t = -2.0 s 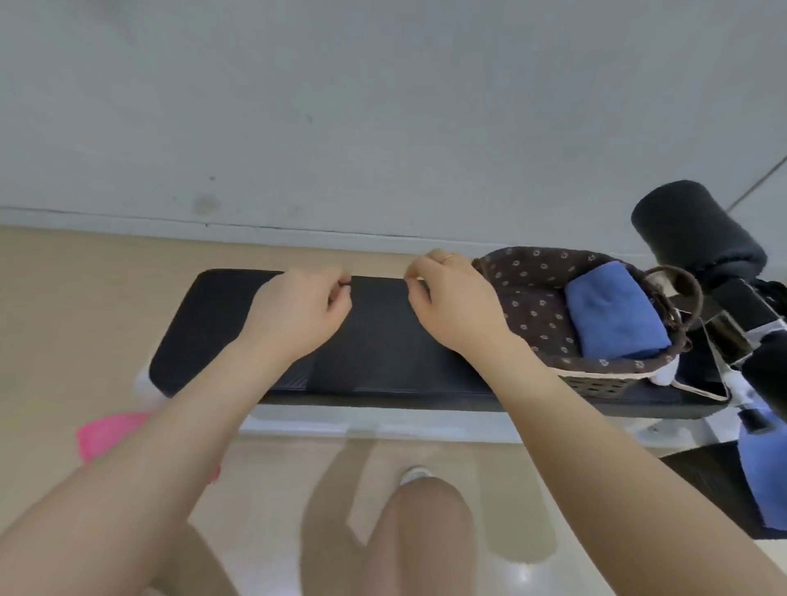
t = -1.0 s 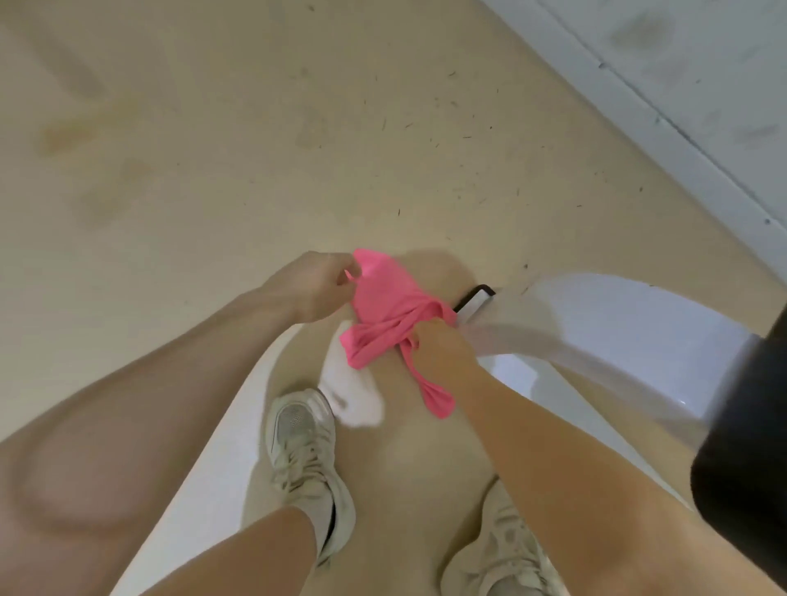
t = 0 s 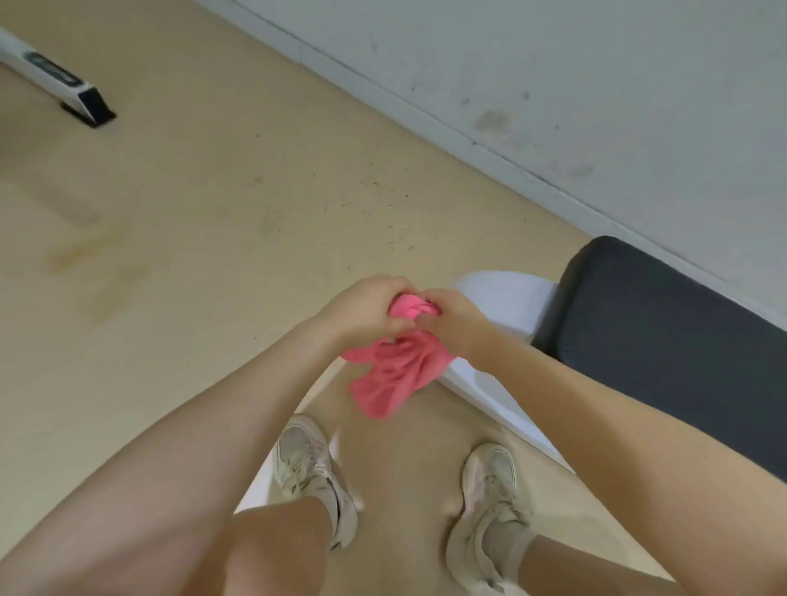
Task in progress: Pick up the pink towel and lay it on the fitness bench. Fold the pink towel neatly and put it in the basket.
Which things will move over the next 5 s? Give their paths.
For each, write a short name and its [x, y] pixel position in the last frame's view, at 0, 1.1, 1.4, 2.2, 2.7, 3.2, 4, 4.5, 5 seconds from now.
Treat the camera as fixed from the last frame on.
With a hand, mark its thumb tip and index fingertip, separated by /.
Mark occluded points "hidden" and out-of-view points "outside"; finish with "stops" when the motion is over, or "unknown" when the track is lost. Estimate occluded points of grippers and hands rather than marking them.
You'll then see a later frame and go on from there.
pink towel: [401, 356] outside outside [679, 400] [679, 422] [705, 400] [647, 380] [676, 380] [730, 385]
left hand: [414, 324]/[418, 299] outside outside [629, 218]/[618, 198] [732, 359]/[715, 316] [708, 329]/[690, 284] [559, 246]/[553, 233] [656, 281]/[654, 247] outside
right hand: [414, 317]/[410, 323] outside outside outside outside/[772, 455] outside [665, 281]/[664, 258] outside/[777, 282] outside

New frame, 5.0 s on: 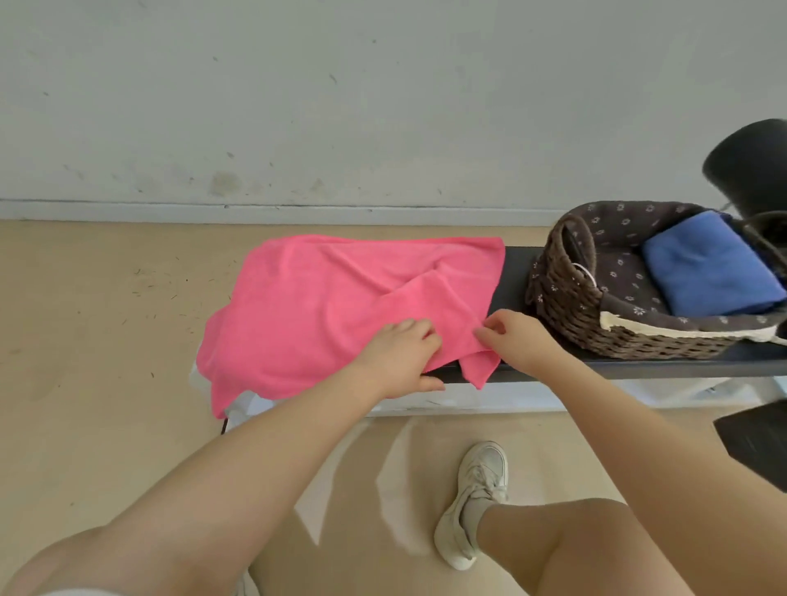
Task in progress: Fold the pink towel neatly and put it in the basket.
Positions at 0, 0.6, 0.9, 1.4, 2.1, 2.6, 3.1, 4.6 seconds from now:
pink towel: [357, 307] [358, 297] [373, 327] [376, 313] [333, 289] [250, 338] [297, 340] [231, 320]
left hand: [441, 377]/[434, 339] [401, 359]/[399, 354] [411, 411]/[413, 418] [228, 342]/[245, 336] [212, 342]/[203, 365] [171, 318]/[171, 296] [179, 321]/[176, 321] [108, 314]/[89, 321]
right hand: [476, 329]/[482, 328] [528, 329]/[510, 330] [515, 402]/[503, 396] [274, 327]/[281, 334] [212, 318]/[207, 320] [174, 314]/[151, 314] [270, 263]/[271, 261] [184, 234]/[186, 209]

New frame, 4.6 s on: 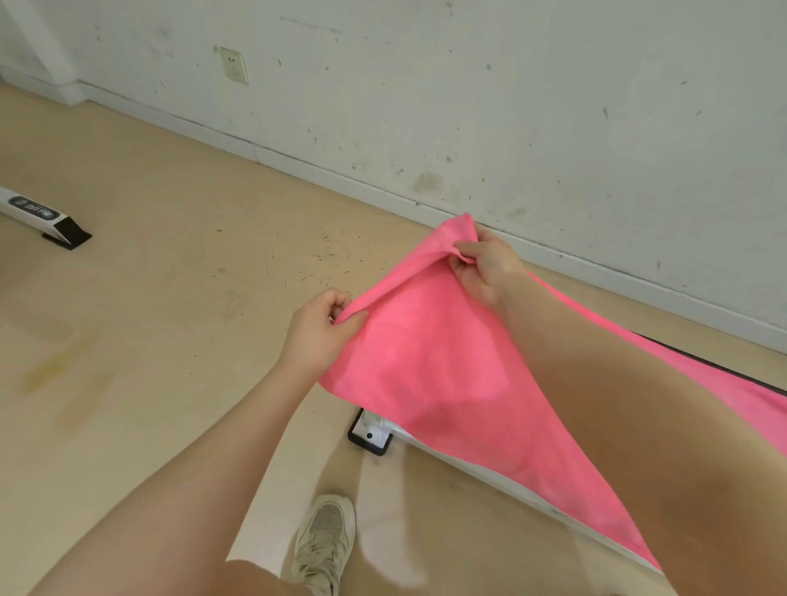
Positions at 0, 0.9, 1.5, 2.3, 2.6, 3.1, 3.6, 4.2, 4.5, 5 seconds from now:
pink towel: [473, 369] [654, 361] [591, 412] [592, 429] [605, 433] [752, 505] outside [736, 521] [658, 456] [613, 424]
left hand: [362, 311]/[353, 316] [769, 461]/outside [771, 535]/[768, 540] [570, 300]/[569, 298] [558, 311]/[548, 308] [649, 305]/[643, 306] [735, 414]/[716, 394] [615, 357]/[614, 370] [587, 270]/[577, 273] [558, 302]/[541, 267]
right hand: [451, 253]/[455, 225] [722, 292]/[732, 296] [749, 393]/[738, 382] [709, 399]/[743, 415] [736, 409]/outside outside outside outside outside [769, 360]/[781, 341]

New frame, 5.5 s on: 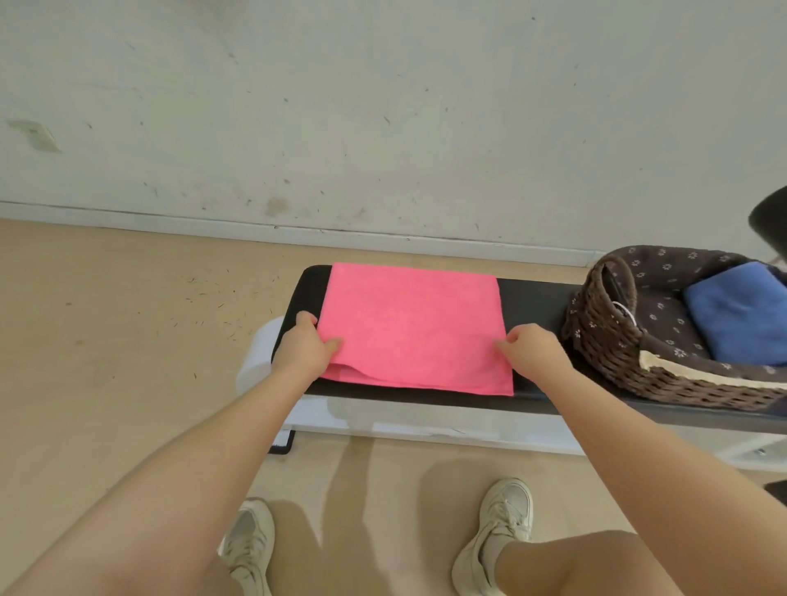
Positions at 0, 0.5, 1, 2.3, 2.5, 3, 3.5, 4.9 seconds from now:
pink towel: [414, 329] [414, 325] [409, 328] [423, 347] [426, 344] [420, 329] [425, 324] [409, 321]
left hand: [339, 338]/[314, 321] [308, 352]/[317, 352] [307, 353]/[312, 357] [326, 398]/[312, 403] [330, 352]/[325, 362] [336, 278]/[341, 295] [348, 264]/[341, 275] [481, 338]/[479, 296]
right hand: [498, 340]/[505, 354] [513, 378]/[514, 384] [493, 383]/[490, 409] [533, 390]/[534, 399] [533, 369]/[530, 377] [505, 295]/[496, 302] [505, 283]/[504, 297] [490, 321]/[496, 323]

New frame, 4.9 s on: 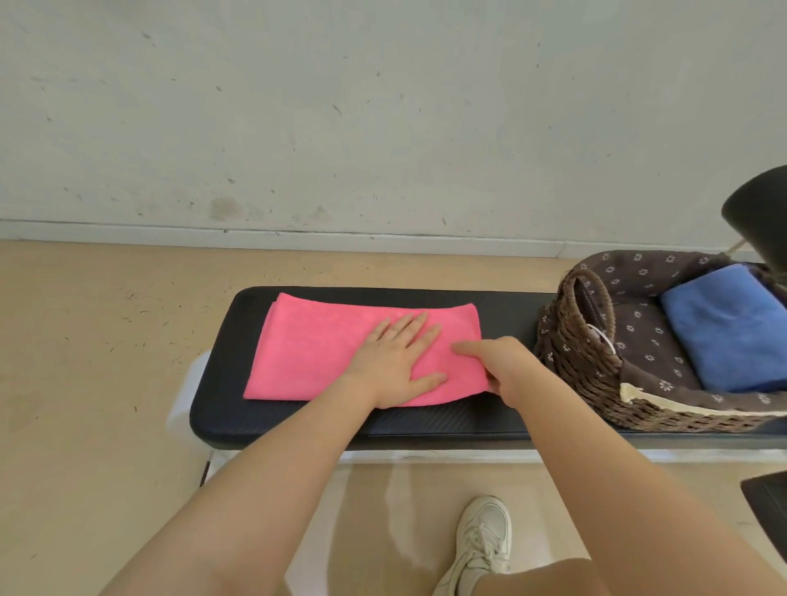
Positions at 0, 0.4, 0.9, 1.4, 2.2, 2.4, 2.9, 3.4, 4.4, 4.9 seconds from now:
pink towel: [363, 348] [366, 352] [342, 348] [355, 350] [386, 344] [389, 343] [394, 348] [356, 330] [671, 307] [664, 336]
left hand: [442, 370]/[439, 318] [367, 347]/[369, 308] [279, 342]/[247, 342] [316, 319]/[306, 307] [384, 330]/[386, 306] [385, 340]/[371, 306] [385, 306]/[390, 295] [316, 304]/[341, 304] [679, 254]/[676, 245] [683, 310]/[664, 278]
right hand: [451, 349]/[459, 350] [396, 329]/[398, 317] [372, 339]/[369, 346] [346, 345]/[366, 310] [390, 333]/[409, 350] [395, 347]/[411, 358] [374, 341]/[383, 305] [375, 366]/[401, 306] [735, 313]/[766, 283] [740, 347]/[760, 289]

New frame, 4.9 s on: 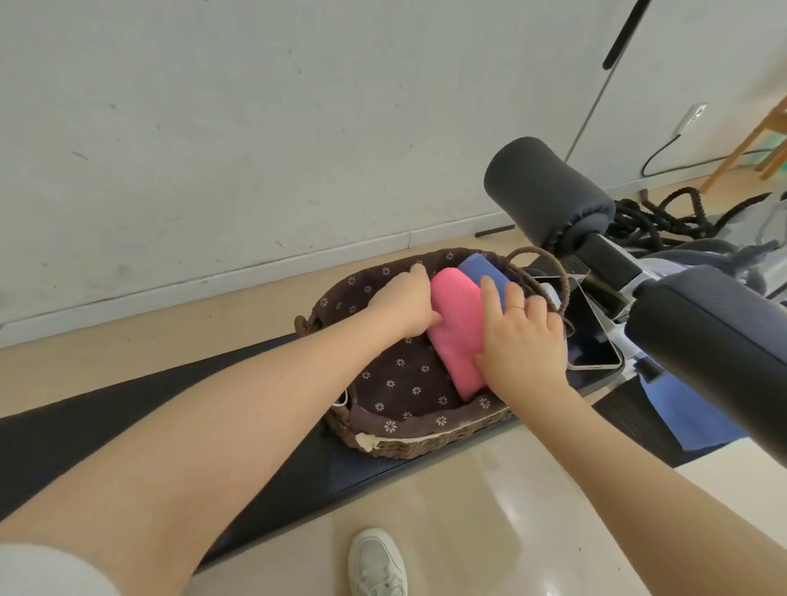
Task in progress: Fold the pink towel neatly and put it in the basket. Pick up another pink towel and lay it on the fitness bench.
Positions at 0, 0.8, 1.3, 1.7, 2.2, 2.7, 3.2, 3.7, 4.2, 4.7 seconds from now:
pink towel: [461, 326] [444, 320] [459, 314] stops
left hand: [435, 315]/[419, 283] [320, 420]/[328, 400] [406, 536]/[407, 499] [683, 371]/[671, 365] unknown
right hand: [485, 340]/[486, 279] [444, 400]/[440, 356] [514, 519]/[508, 500] outside unknown

